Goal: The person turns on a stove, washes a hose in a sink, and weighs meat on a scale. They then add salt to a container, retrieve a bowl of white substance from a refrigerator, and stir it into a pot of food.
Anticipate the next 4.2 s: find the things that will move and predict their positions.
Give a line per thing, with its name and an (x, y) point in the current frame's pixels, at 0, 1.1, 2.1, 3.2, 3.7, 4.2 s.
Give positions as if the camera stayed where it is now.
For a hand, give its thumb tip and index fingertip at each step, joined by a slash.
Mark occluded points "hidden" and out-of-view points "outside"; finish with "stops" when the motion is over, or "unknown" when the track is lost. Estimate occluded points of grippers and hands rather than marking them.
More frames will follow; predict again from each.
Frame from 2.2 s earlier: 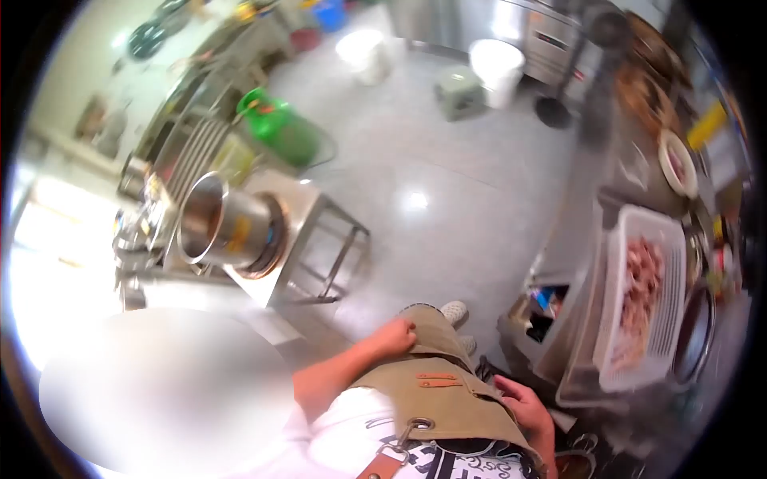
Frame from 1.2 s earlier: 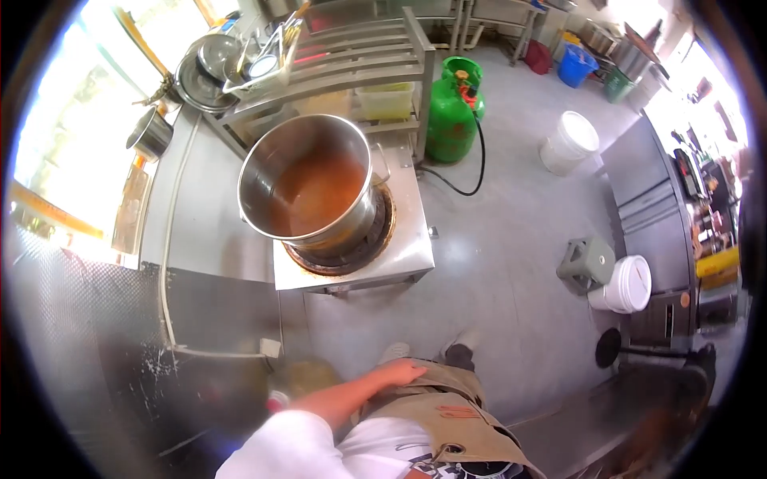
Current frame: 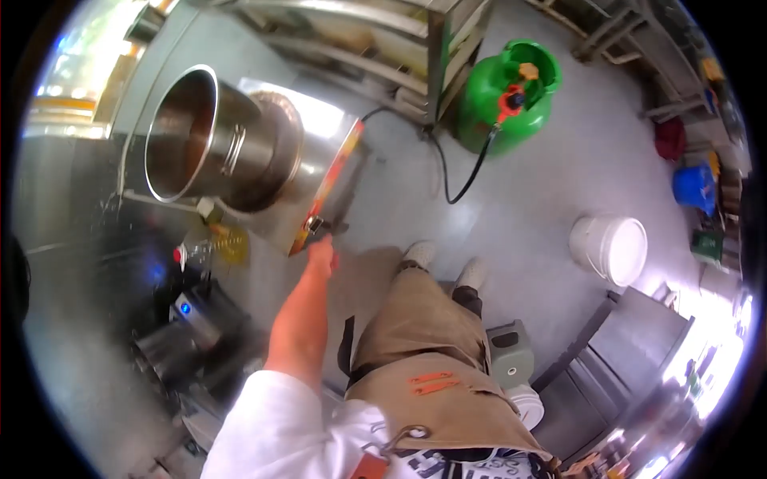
left hand: (330, 236)/(333, 246) (318, 215)/(322, 219) (350, 255)/(351, 257) (375, 340)/(379, 336) (374, 334)/(376, 331) (441, 259)/(436, 264)
right hand: (488, 390)/(489, 390) (494, 335)/(492, 337) (505, 306)/(505, 309) (358, 314)/(372, 299) (383, 304)/(399, 290) (582, 268)/(575, 269)

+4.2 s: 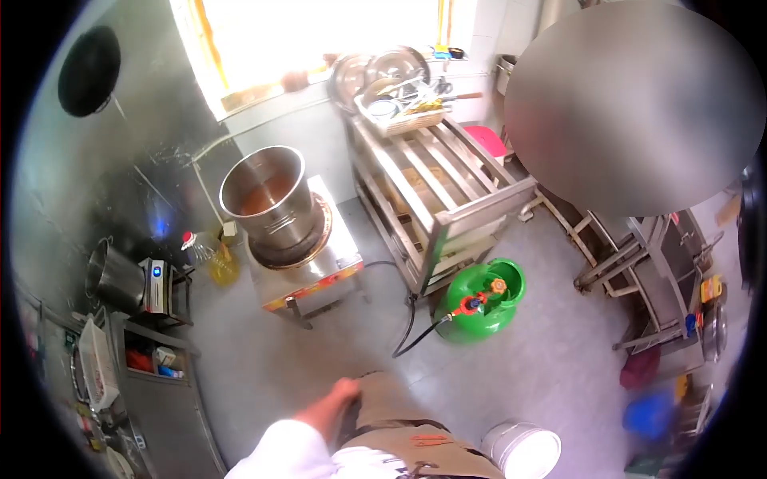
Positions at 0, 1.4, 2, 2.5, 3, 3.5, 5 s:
translucent hose with red stripe: hidden (669, 186) (669, 186) (673, 198) (686, 197) (683, 201) (684, 211)
metal tap handle: hidden (633, 170) (633, 170) (618, 160) (632, 163) (638, 171) (638, 171)
left hand: (357, 385)/(352, 387) (628, 262)/(623, 262) (650, 185)/(645, 180) (619, 157)/(618, 151) (636, 164)/(634, 160) (672, 263)/(672, 266) (679, 244)/(681, 246)
right hand: (465, 444)/(462, 447) (663, 312)/(661, 315) (662, 249)/(661, 252) (659, 246)/(659, 248) (677, 243)/(679, 241) (688, 236)/(690, 233) (671, 267)/(669, 264)

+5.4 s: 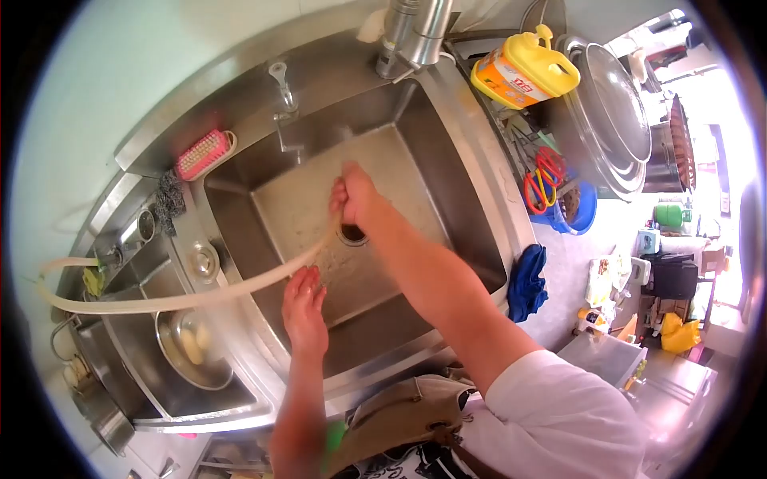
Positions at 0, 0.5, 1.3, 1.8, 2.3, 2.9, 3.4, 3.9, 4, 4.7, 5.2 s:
translucent hose with red stripe: (174, 303) (188, 253) (216, 354) (155, 376) (167, 358) (157, 318) (169, 308) (157, 285) (144, 279) (173, 315) (224, 336)
round metal drain stopper: (203, 261) (203, 261) (203, 261) (203, 261) (203, 261) (203, 261) (203, 261) (203, 261) (203, 261) (251, 286) (353, 219)
left hand: (302, 288)/(304, 271) (296, 343)/(305, 333) (322, 366)/(339, 364) (283, 370)/(291, 364) (280, 302)/(282, 288) (150, 326)/(154, 326) (161, 316)/(165, 312) (188, 350)/(186, 344) (184, 345)/(183, 340) (265, 295)/(239, 267) (364, 227)/(349, 210)
right hand: (345, 165)/(343, 179) (407, 141)/(397, 154) (409, 331)/(406, 339) (274, 303)/(277, 317) (304, 182)/(304, 203) (342, 234)/(338, 238) (308, 270)/(308, 270) (317, 264)/(319, 266) (311, 262)/(311, 265) (334, 274)/(333, 269) (352, 256)/(361, 236)

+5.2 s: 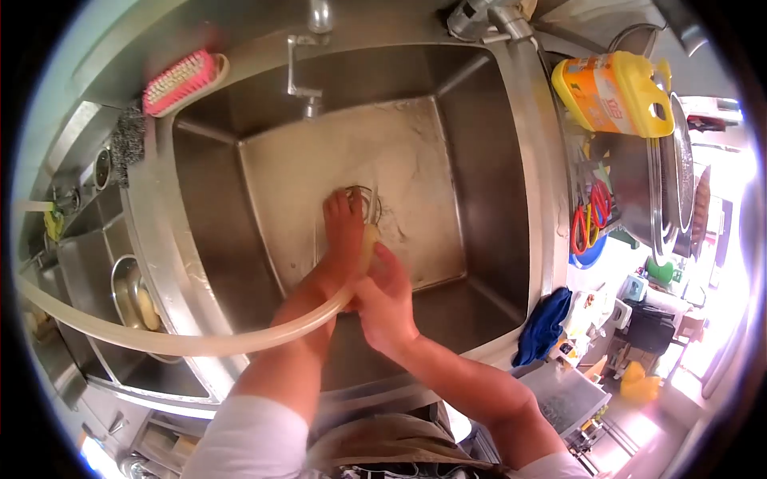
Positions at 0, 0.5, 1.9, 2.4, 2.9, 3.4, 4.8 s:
translucent hose with red stripe: (168, 344) (177, 332) (85, 200) (85, 200) (85, 200) (85, 200) hidden
metal tap handle: (67, 206) (67, 206) hidden (53, 207) (64, 211) (46, 252) hidden
left hand: (369, 220)/(355, 194) (380, 237)/(362, 208) (122, 317)/(127, 306) (52, 205)/(58, 203) (59, 201)/(59, 196) (66, 244)/(70, 234) outside
right hand: (354, 276)/(370, 243) (339, 279)/(350, 250) (358, 341)/(359, 312) (330, 370)/(332, 359) (327, 374)/(331, 362) (341, 423)/(336, 407) outside

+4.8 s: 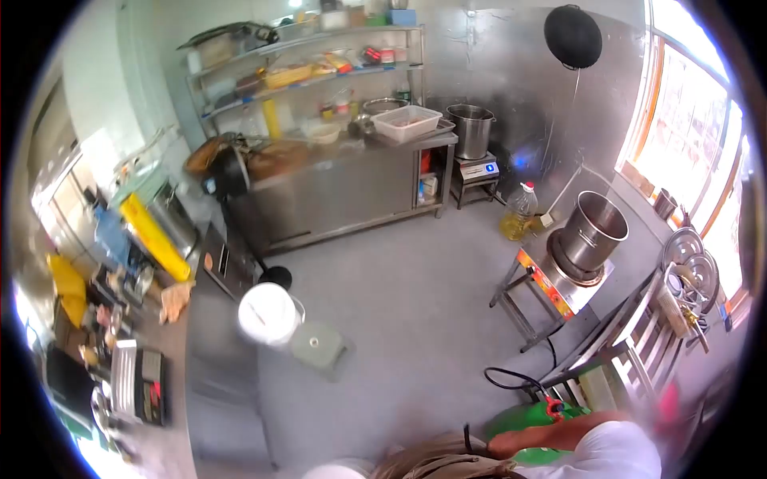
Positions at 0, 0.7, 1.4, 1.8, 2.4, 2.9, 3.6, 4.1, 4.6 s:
digital kitchen scale with tray: hidden hidden (317, 123) (317, 123) (316, 125) (316, 126) (304, 114) (329, 112) (344, 128)
left hand: (382, 427)/(388, 425) (337, 215)/(341, 221) (312, 143)/(314, 148) (304, 119)/(304, 126) (306, 131)/(308, 133) (307, 129)/(309, 132) (296, 116)/(298, 116) (317, 114)/(321, 114) (334, 130)/(338, 132)
right hand: (498, 458)/(491, 455) (402, 280)/(403, 291) (357, 149)/(355, 155) (326, 115)/(326, 116) (325, 120)/(326, 120) (324, 120)/(325, 120) (316, 114)/(317, 112) (334, 115)/(337, 114) (367, 142)/(367, 142)

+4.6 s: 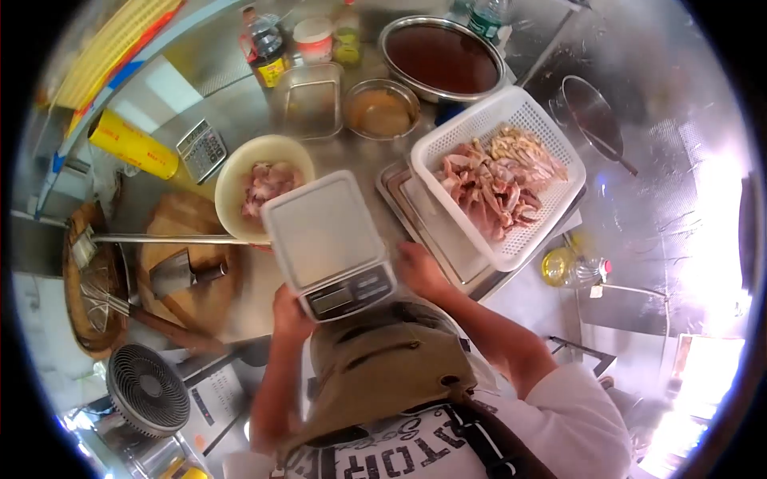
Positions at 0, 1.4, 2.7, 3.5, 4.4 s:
digital kitchen scale with tray: (330, 245) (355, 240) stops
crumpled clear plastic wrap: hidden (291, 317) (262, 301) stops
white and blue salt bag: outside outside hidden (464, 186) (364, 257)
left hand: (299, 289)/(310, 277) (290, 320)/(285, 319) (330, 395)/(328, 396) (373, 285)/(368, 266) (361, 257)/(380, 254)
right hand: (400, 262)/(398, 249) (301, 319)/(292, 304) outside (505, 200)/(497, 195) (396, 261)/(398, 267)

